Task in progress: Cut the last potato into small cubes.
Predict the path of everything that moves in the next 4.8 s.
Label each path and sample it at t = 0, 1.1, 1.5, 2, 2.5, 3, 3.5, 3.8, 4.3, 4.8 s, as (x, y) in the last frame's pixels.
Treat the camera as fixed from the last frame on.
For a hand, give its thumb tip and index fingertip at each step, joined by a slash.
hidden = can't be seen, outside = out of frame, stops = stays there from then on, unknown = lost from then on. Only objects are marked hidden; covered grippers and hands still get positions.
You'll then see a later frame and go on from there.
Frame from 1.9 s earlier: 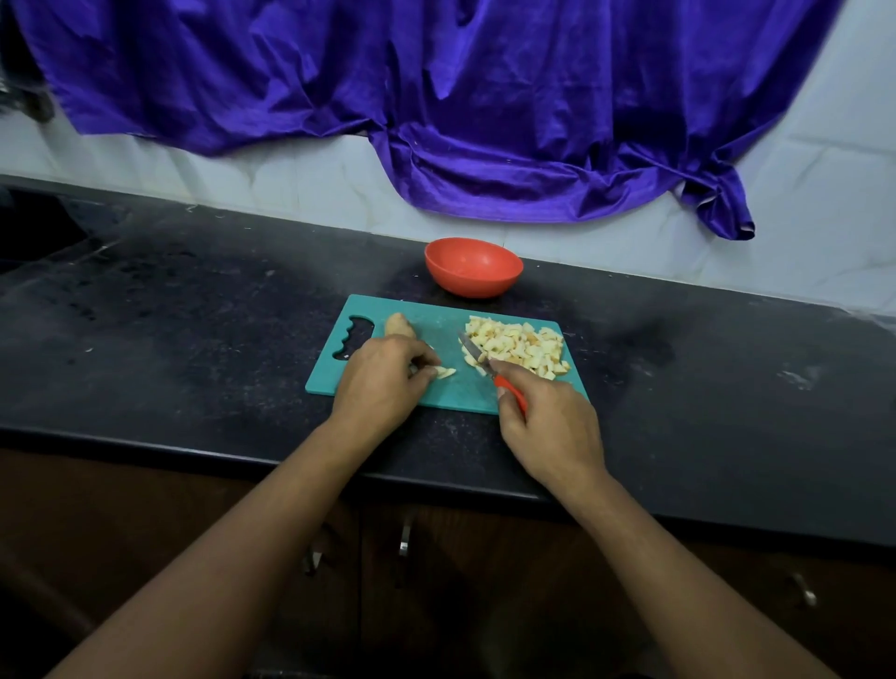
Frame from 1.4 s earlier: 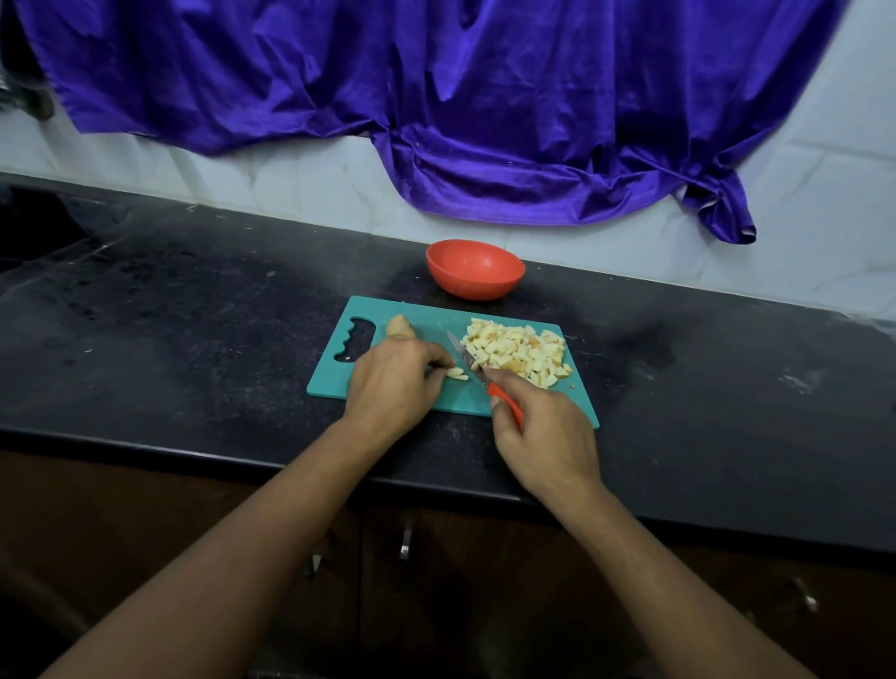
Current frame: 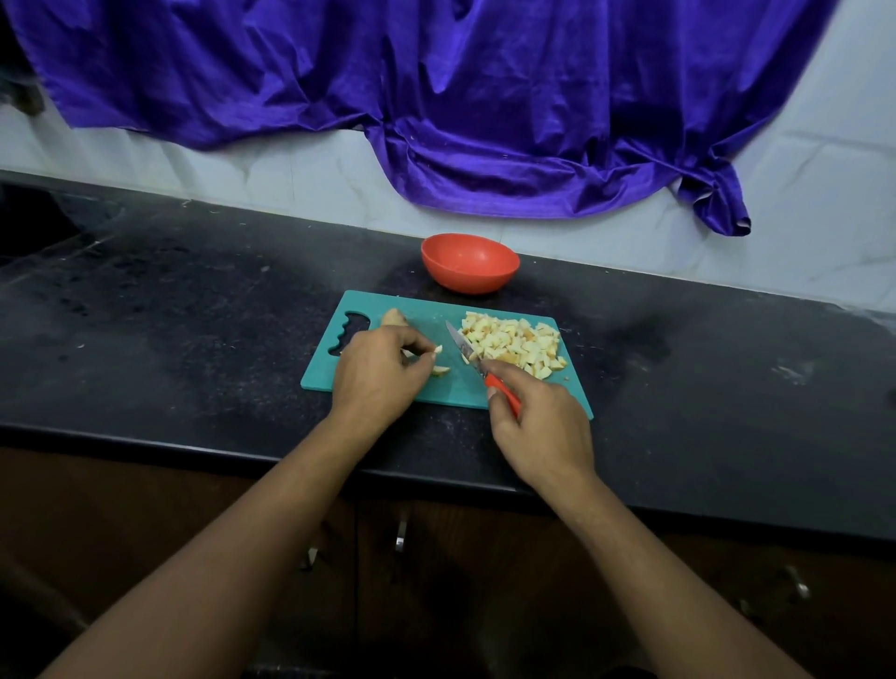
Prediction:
small knife with orange-red handle: (482, 368) (468, 371) (449, 373) (481, 380) (445, 373) (467, 377) (445, 382) (474, 374) stops
left hand: (431, 350)/(432, 345) (442, 362)/(434, 359) (438, 362)/(436, 363) (435, 363)/(433, 357) (431, 364)/(433, 361) (430, 363)/(429, 361) (407, 346)/(415, 342) (428, 347)/(414, 355) (400, 351)/(402, 329) (411, 353)/(402, 346)
right hand: (490, 384)/(481, 349) (475, 378)/(467, 349) (455, 378)/(447, 351) (483, 384)/(477, 355) (448, 375)/(438, 349) (474, 386)/(466, 352) (453, 389)/(441, 357) (480, 382)/(473, 349) stops

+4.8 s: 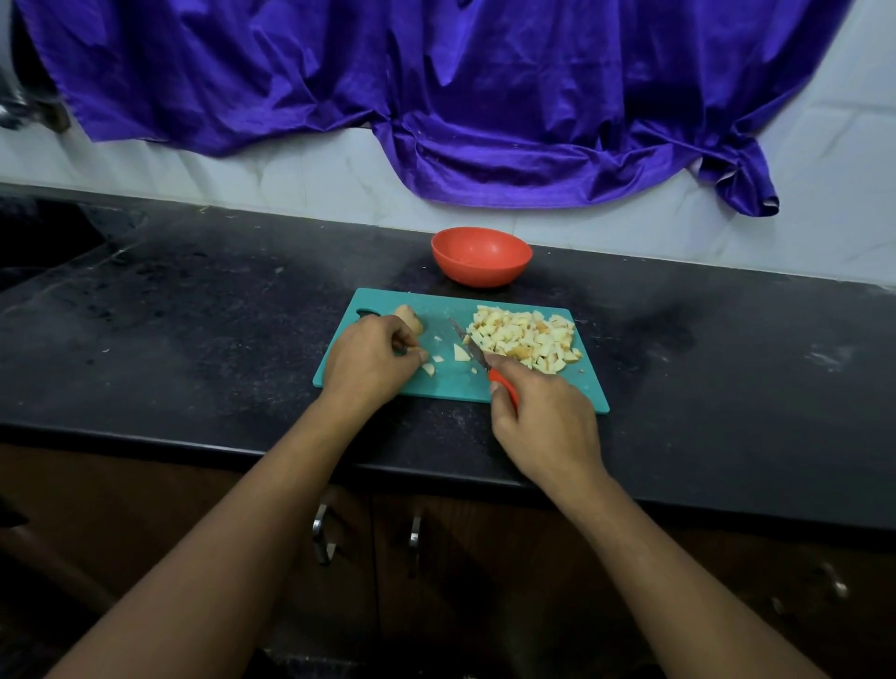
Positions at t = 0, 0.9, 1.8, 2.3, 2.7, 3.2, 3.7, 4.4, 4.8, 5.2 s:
small knife with orange-red handle: (487, 365) (493, 363) (449, 344) (488, 366) (453, 365) (488, 367) (490, 366) (505, 356) (502, 358) (496, 362)
pale potato slice: (413, 351) (455, 359) (452, 360) (452, 360) hidden hidden hidden hidden hidden hidden
potato slice with brown skin: hidden hidden hidden hidden (425, 354) (423, 354) (430, 359) (461, 348) (436, 361) (438, 364)
left hand: (421, 349)/(412, 342) (450, 360)/(454, 352) (440, 354)/(447, 348) (441, 350)/(444, 336) (412, 339)/(423, 329) (419, 350)/(428, 333) (431, 368)/(443, 342) (478, 355)/(473, 340) (442, 363)/(449, 341) (441, 361)/(436, 344)
right hand: (493, 376)/(487, 342) (497, 372)/(494, 336) (462, 372)/(461, 335) (493, 371)/(490, 339) (476, 385)/(461, 353) (494, 377)/(487, 344) (495, 376)/(489, 342) (511, 367)/(509, 336) (507, 370)/(503, 338) (501, 371)/(494, 342)

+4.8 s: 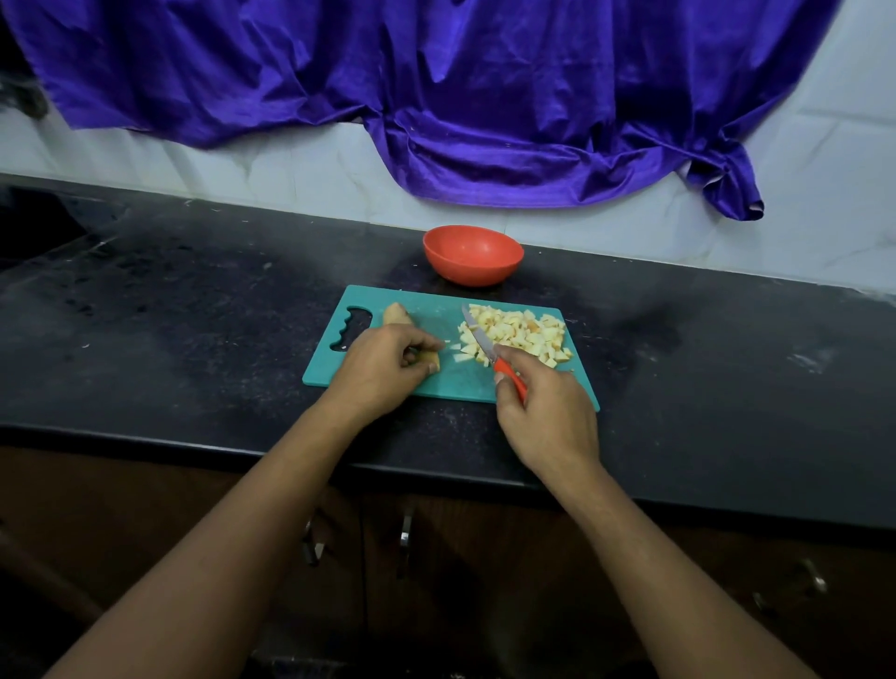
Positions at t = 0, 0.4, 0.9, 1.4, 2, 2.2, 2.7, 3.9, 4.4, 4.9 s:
small knife with orange-red handle: (494, 357) (488, 361) (448, 357) (440, 368) (442, 359) (436, 367) (446, 355) (502, 343) (545, 333) (544, 333)
small potato wedge: hidden hidden hidden hidden hidden hidden hidden (502, 386) (502, 386) (502, 361)
left hand: (434, 362)/(441, 340) (433, 359)/(428, 343) (434, 360)/(425, 355) (428, 360)/(427, 354) (426, 360)/(425, 351) (425, 358)/(425, 350) (422, 360)/(425, 355) (419, 360)/(425, 357) (500, 355)/(515, 329) (508, 355)/(499, 324)
right hand: (499, 369)/(496, 337) (494, 370)/(487, 340) (453, 361)/(439, 343) (449, 387)/(440, 352) (447, 367)/(438, 351) (440, 388)/(434, 348) (454, 362)/(442, 338) (506, 361)/(505, 327) (546, 348)/(550, 320) (546, 346)/(551, 318)

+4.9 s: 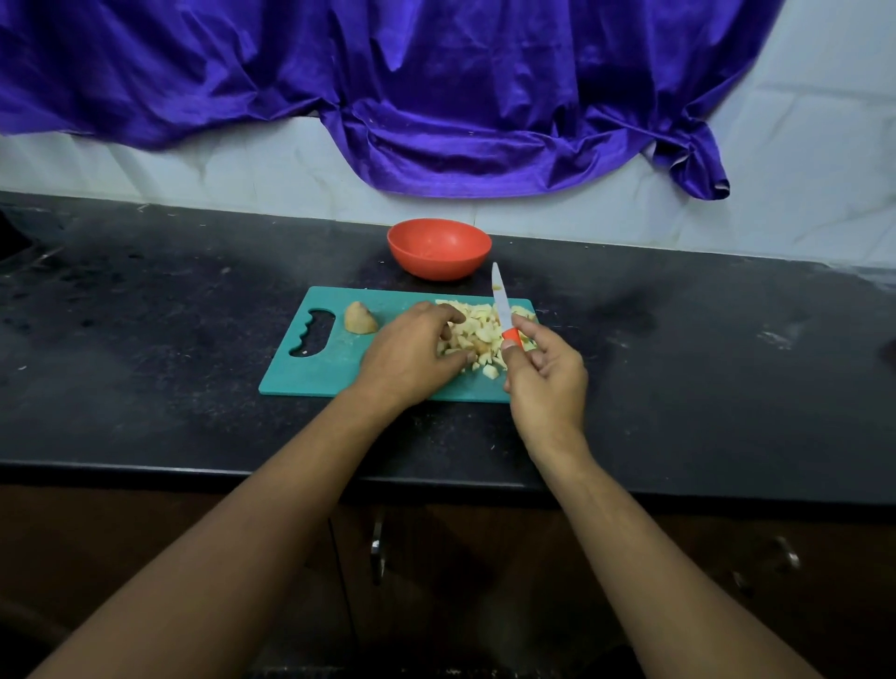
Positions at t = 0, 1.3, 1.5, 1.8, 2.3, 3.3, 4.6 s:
small knife with orange-red handle: (508, 326) (501, 329) (498, 330) (497, 331) (416, 364) (419, 380) (504, 337)
small potato wedge: (469, 357) (427, 365) (427, 362) (412, 360) (389, 358) (389, 363) hidden
left hand: (474, 351)/(464, 319) (405, 362)/(414, 360) (429, 359)/(422, 344) (418, 358)/(410, 353) (393, 357)/(383, 354) (387, 357)/(387, 356) (406, 343)/(410, 338)
right hand: (511, 339)/(515, 310) (507, 341)/(512, 312) (503, 342)/(508, 313) (500, 343)/(506, 314) (418, 368)/(406, 341) (424, 384)/(411, 357) (512, 352)/(511, 324)

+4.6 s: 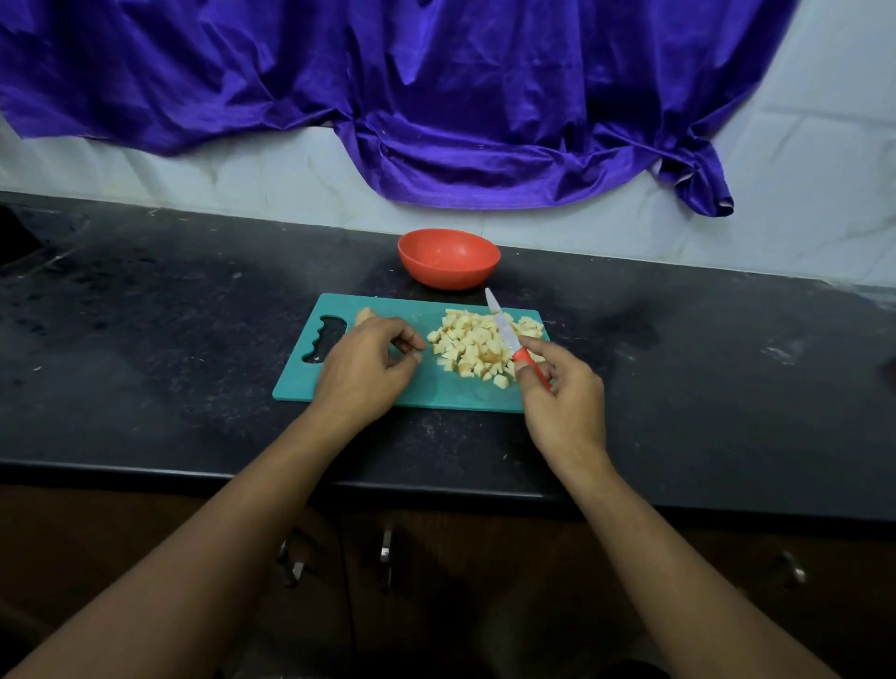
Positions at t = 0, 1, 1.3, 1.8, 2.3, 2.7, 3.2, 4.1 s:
small knife with orange-red handle: (515, 347) (529, 339) (528, 340) (525, 340) (520, 344) (514, 347) (494, 353) (417, 351)
potato end chunk: (365, 316) (365, 316) (365, 316) (365, 316) (370, 327) (382, 358) (395, 364) (393, 364)
left hand: (418, 351)/(423, 346) (493, 363)/(485, 350) (498, 359)/(492, 346) (461, 320)/(466, 316) (387, 339)/(376, 308) (389, 374)/(387, 336) (404, 374)/(403, 341) (400, 369)/(397, 352)
right hand: (523, 362)/(522, 335) (538, 354)/(539, 331) (535, 357)/(537, 332) (534, 354)/(538, 333) (528, 358)/(530, 334) (520, 360)/(521, 335) (504, 369)/(501, 339) (421, 352)/(409, 336)

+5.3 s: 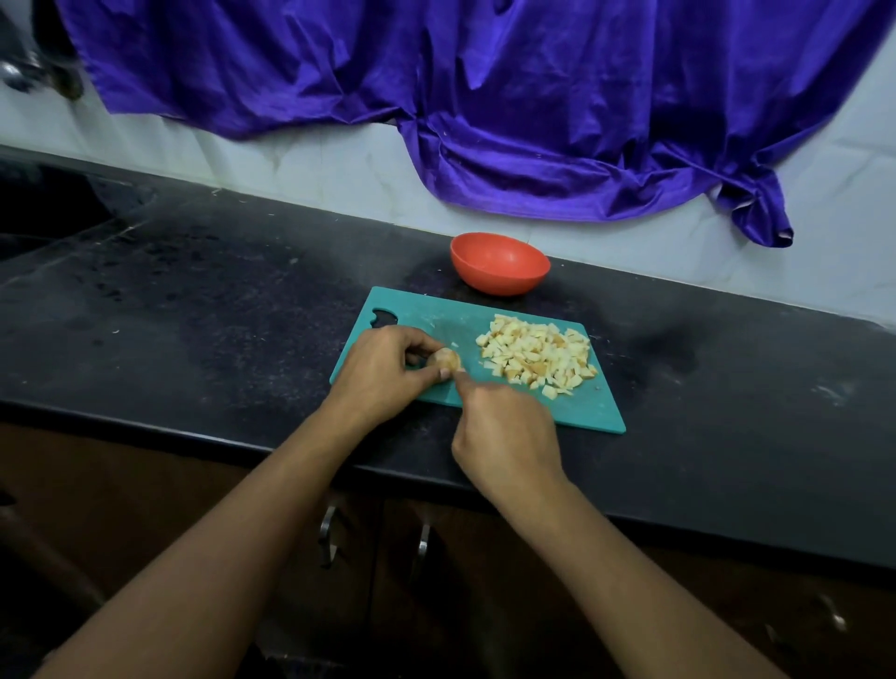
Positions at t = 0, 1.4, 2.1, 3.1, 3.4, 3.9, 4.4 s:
small knife with orange-red handle: (456, 372) (454, 375) hidden (457, 382) (452, 349) hidden hidden
potato end chunk: (445, 363) (444, 360) (432, 359) (438, 360) (436, 363) (425, 357) hidden
left hand: (447, 367)/(444, 350) (444, 362)/(433, 350) (435, 363)/(429, 354) (437, 367)/(433, 351) (433, 362)/(432, 350) (419, 361)/(423, 350) (421, 359)/(428, 352)
right hand: (464, 404)/(454, 351) (457, 407)/(453, 356) (437, 349)/(457, 352) (456, 398)/(448, 370) (451, 357)/(452, 347) (432, 360)/(437, 350) (432, 382)/(434, 348)

